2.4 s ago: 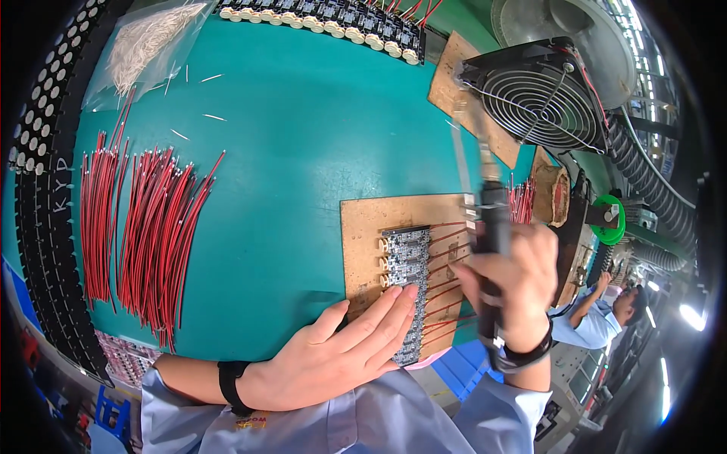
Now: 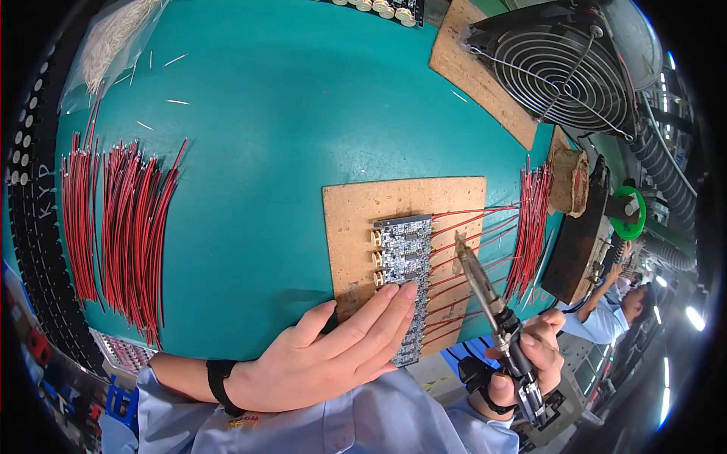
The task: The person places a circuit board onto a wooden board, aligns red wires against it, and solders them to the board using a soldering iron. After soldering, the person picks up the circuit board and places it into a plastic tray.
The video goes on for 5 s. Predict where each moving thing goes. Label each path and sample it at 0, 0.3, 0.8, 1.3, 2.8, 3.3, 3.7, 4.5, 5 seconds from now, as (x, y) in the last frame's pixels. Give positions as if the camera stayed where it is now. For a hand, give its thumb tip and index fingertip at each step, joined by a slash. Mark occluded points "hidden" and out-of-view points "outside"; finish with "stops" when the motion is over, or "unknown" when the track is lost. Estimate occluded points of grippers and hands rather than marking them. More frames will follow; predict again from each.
black soldering iron with solder feed tube: (505, 323) (487, 327) (485, 326) (484, 328) (481, 338) (480, 339) (479, 342) (564, 319) (486, 337)
right hand: (481, 380)/(517, 336) (466, 379)/(502, 342) (466, 374)/(501, 339) (465, 377)/(500, 342) (465, 387)/(497, 352) (463, 392)/(495, 353) (463, 397)/(493, 358) (552, 347)/(579, 312) (468, 389)/(501, 349)

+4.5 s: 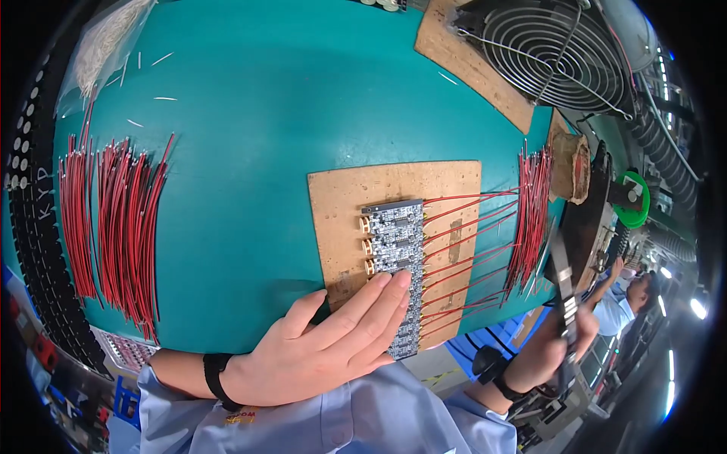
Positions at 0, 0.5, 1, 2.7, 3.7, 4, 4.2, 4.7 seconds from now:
black soldering iron with solder feed tube: (567, 309) (486, 328) (483, 324) (491, 308) (489, 333) (484, 325) stops
right hand: (555, 339)/(582, 301) (467, 382)/(501, 340) (469, 377)/(501, 335) (472, 362)/(513, 321) (467, 387)/(517, 350) (466, 376)/(509, 340) stops

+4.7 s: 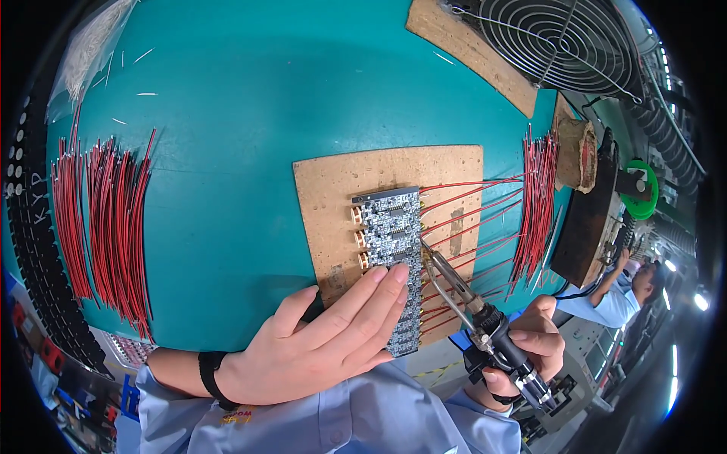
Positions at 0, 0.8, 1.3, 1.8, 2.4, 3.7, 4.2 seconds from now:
black soldering iron with solder feed tube: (488, 321) (496, 332) (478, 339) (477, 338) (476, 340) (473, 349) (470, 346)
right hand: (471, 375)/(516, 337) (496, 381)/(534, 350) (456, 385)/(501, 352) (458, 383)/(499, 353) (456, 386)/(497, 353) (455, 390)/(497, 364) (452, 385)/(493, 360)

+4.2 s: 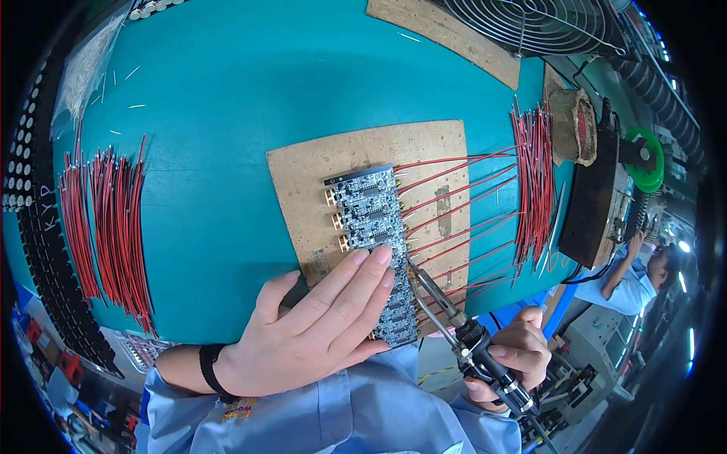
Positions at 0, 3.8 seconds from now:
black soldering iron with solder feed tube: (470, 336) (459, 353)
right hand: (452, 378)/(496, 351) (441, 391)/(479, 364)

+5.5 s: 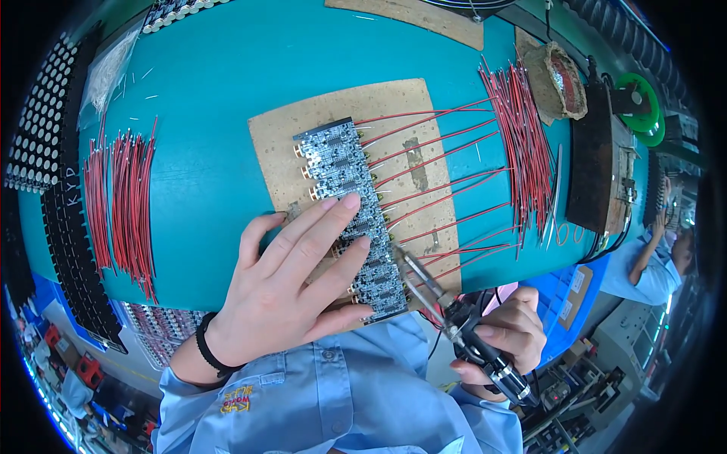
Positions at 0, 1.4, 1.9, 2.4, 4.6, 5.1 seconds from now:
black soldering iron with solder feed tube: (460, 319) (484, 316) (478, 309) (497, 313) (465, 334) (566, 239)
right hand: (440, 370)/(487, 329) (470, 381)/(520, 325) (471, 369)/(518, 318) (469, 384)/(518, 338) (451, 374)/(483, 343) (547, 314)/(573, 267)

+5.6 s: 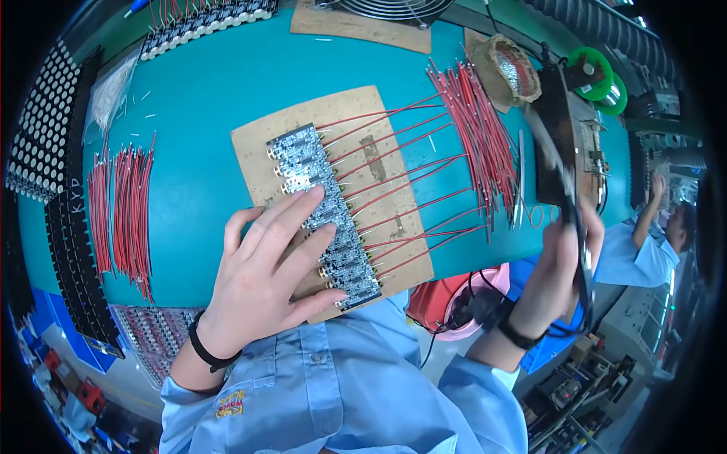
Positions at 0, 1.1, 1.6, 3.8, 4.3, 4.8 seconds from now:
black soldering iron with solder feed tube: (566, 193) (442, 327) (442, 327) (443, 345) (450, 344) (449, 337)
right hand: (567, 219)/(573, 199) (440, 363)/(463, 335) (442, 361)/(463, 333) (439, 388)/(464, 358) (443, 389)/(472, 356) (447, 378)/(474, 347)

